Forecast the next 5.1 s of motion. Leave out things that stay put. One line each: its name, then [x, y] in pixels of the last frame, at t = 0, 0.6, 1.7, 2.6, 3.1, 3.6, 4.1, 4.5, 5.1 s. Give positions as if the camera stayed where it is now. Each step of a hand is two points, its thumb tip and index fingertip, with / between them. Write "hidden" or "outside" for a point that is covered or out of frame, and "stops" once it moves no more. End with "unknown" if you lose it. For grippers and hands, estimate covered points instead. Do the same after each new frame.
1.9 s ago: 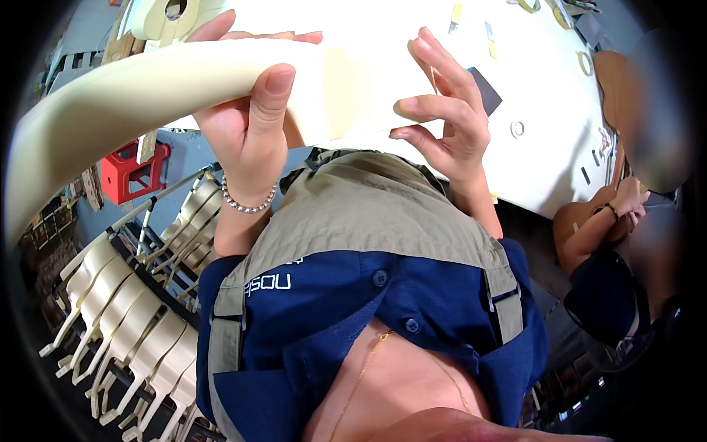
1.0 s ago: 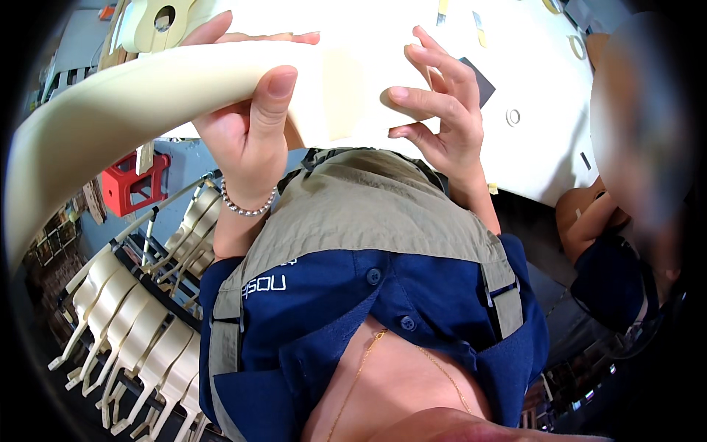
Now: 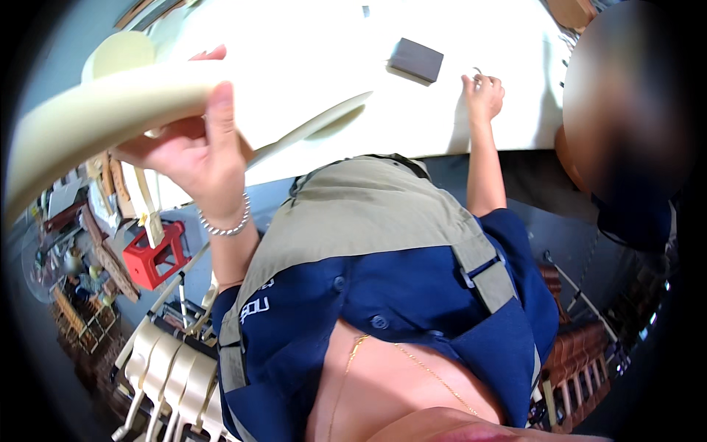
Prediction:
cream ukulele: [260, 99] [215, 69] [227, 60] [237, 96] [211, 67] [200, 82] [182, 99] [224, 58] [190, 78]
small white tape roll: [476, 75] [353, 49] outside [348, 2] [286, 54] outside outside [438, 0] [370, 69]
left hand: [218, 80]/[93, 108] [296, 85]/[277, 47] [271, 87]/[253, 56] [232, 93]/[200, 62] [276, 92]/[259, 76] [238, 95]/[231, 91] [198, 70]/[83, 102] [144, 22]/[87, 35] [101, 73]/[59, 102]
right hand: [467, 78]/[477, 79] [368, 83]/[371, 66] [310, 72]/[314, 38] [341, 27]/outside [306, 82]/[279, 29] outside [319, 9]/outside [432, 17]/[426, 12] [353, 76]/[352, 78]

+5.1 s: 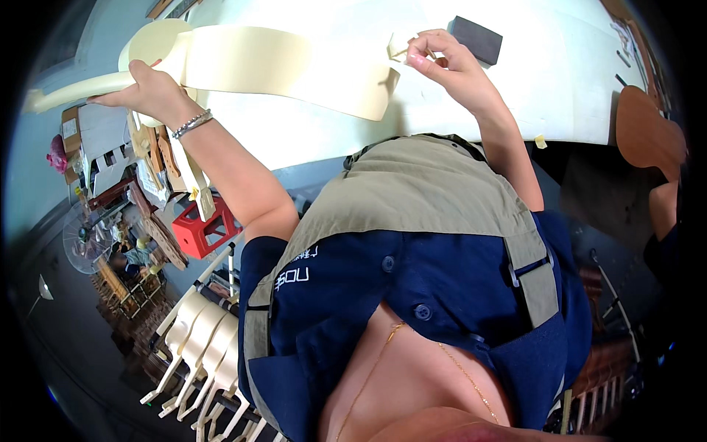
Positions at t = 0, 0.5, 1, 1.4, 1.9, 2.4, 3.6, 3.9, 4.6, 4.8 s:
cream ukulele: [237, 61] [233, 58] [236, 66] [225, 102] [234, 123] [247, 116] [307, 72] [310, 62] [301, 95] [268, 121]
small white tape roll: [429, 52] [401, 45] [430, 35] [485, 44] [534, 60] stops
left hand: [139, 64]/[95, 96] [138, 70]/[98, 105] [136, 80]/[98, 112] [125, 163]/[136, 151] [156, 203]/[144, 186] [164, 185]/[158, 167] [200, 156]/[168, 131] [180, 176]/[173, 141] [179, 213]/[154, 187] [159, 198]/[145, 187]
right hand: [411, 58]/[410, 59] [381, 57]/[381, 55] [410, 34]/[420, 22] [518, 40]/[533, 32] [436, 29]/[380, 25] [448, 20]/[394, 18] [449, 39]/[428, 24] [443, 23]/[407, 20] [415, 34]/[378, 35] [404, 47]/[393, 49]

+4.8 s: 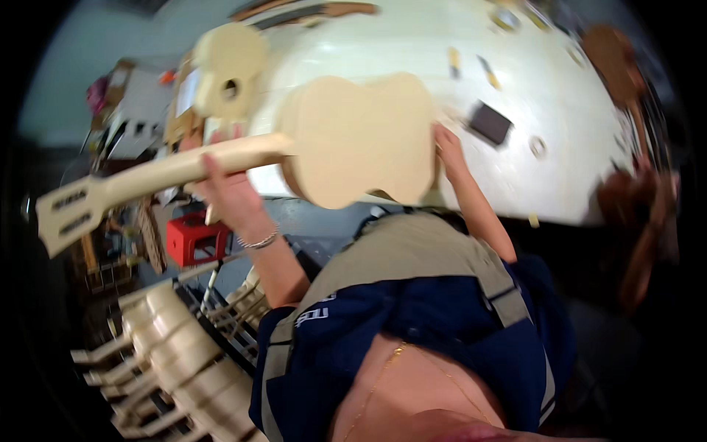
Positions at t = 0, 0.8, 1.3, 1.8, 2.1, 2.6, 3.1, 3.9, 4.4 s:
cream ukulele: [315, 144] [327, 103] [284, 134] [297, 137] [290, 150] [288, 150] [311, 141] [286, 133] [285, 103]
small white tape roll: [538, 146] [447, 77] [239, 177] [242, 180] [237, 173] [161, 178] [125, 228] hidden hidden
left hand: [205, 155]/[191, 144] [191, 156]/[135, 210] [250, 185]/[231, 173] [240, 192]/[234, 190] [234, 201]/[234, 197] [239, 201]/[228, 188] [251, 200]/[244, 195] [238, 147]/[164, 183] [144, 17]/[148, 13]
right hand: [437, 124]/[427, 124] [449, 90]/[449, 84] [272, 177]/[270, 166] [253, 168]/[256, 169] [249, 190]/[243, 166] [201, 195]/[200, 185] [156, 264]/[156, 248] [406, 75]/[410, 54] [527, 153]/[534, 143]

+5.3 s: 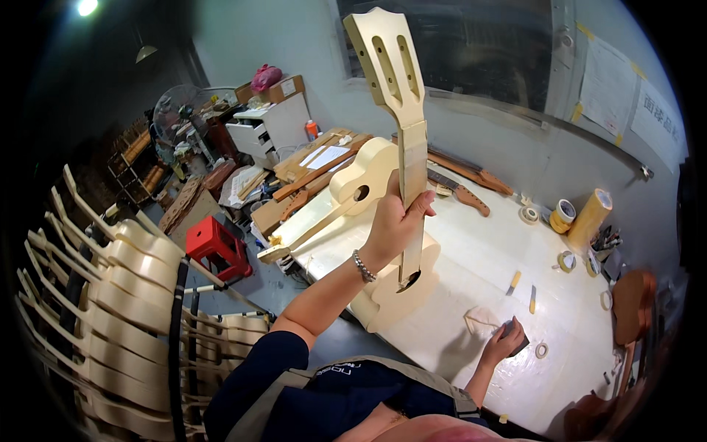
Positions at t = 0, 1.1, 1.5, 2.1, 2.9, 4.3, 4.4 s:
cream ukulele: [407, 260] outside outside [111, 425] [111, 427] hidden hidden
right hand: [507, 327]/[516, 319] [354, 309]/[346, 305] [325, 339]/[317, 335] unknown

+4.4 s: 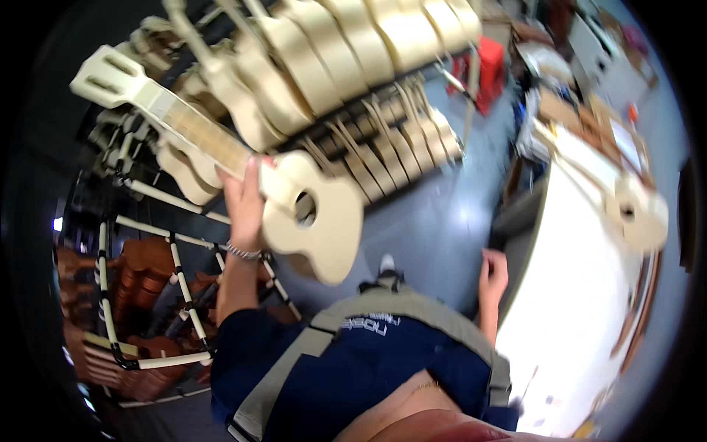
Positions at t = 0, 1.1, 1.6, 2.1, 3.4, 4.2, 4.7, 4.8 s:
cream ukulele: [293, 199] [582, 265] [583, 304] [583, 316] [567, 253] [570, 256] [589, 279] [592, 291]
left hand: [251, 155]/[244, 146] [595, 174]/[594, 186] [619, 218]/[616, 231] [627, 282]/[639, 277] [533, 206]/[534, 215] [582, 175]/[583, 174] [619, 228]/[620, 212] [625, 256]/[632, 240]
right hand: [490, 261]/[489, 256] [538, 381]/[547, 351] [514, 401]/[529, 375] [513, 383]/[520, 374] [551, 330]/[595, 337] [534, 337]/[549, 341] [533, 346]/[566, 370] [536, 350]/[571, 371]

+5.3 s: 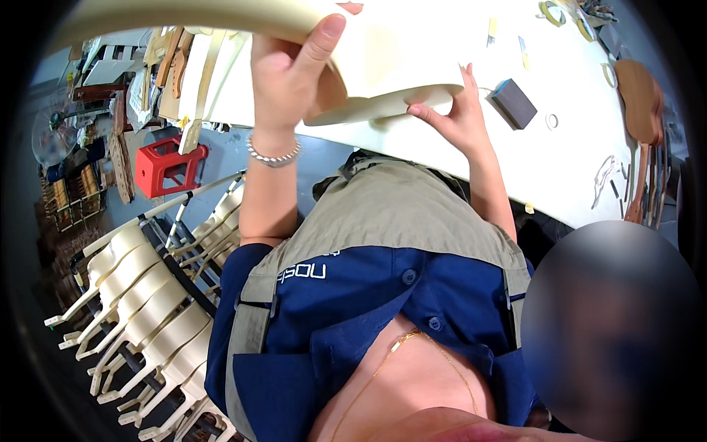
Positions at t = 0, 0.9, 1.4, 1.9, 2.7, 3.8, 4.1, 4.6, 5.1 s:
cream ukulele: [359, 55] [282, 84] [301, 86] [295, 86] [278, 95] [311, 88] [311, 89] [315, 93] [317, 91]
left hand: [318, 23]/outside [192, 103]/[210, 88] [203, 91]/[223, 72] [196, 95]/[220, 76] [186, 106]/[209, 83] [223, 90]/[237, 71] [230, 93]/[240, 76] stops
right hand: [406, 110]/[438, 47] [463, 91]/[433, 73] [479, 98]/[447, 79] [484, 96]/[454, 74] [490, 98]/[459, 72] [437, 93]/[452, 70] [326, 144]/[331, 78] [358, 116]/[362, 63] [382, 114]/[376, 73]

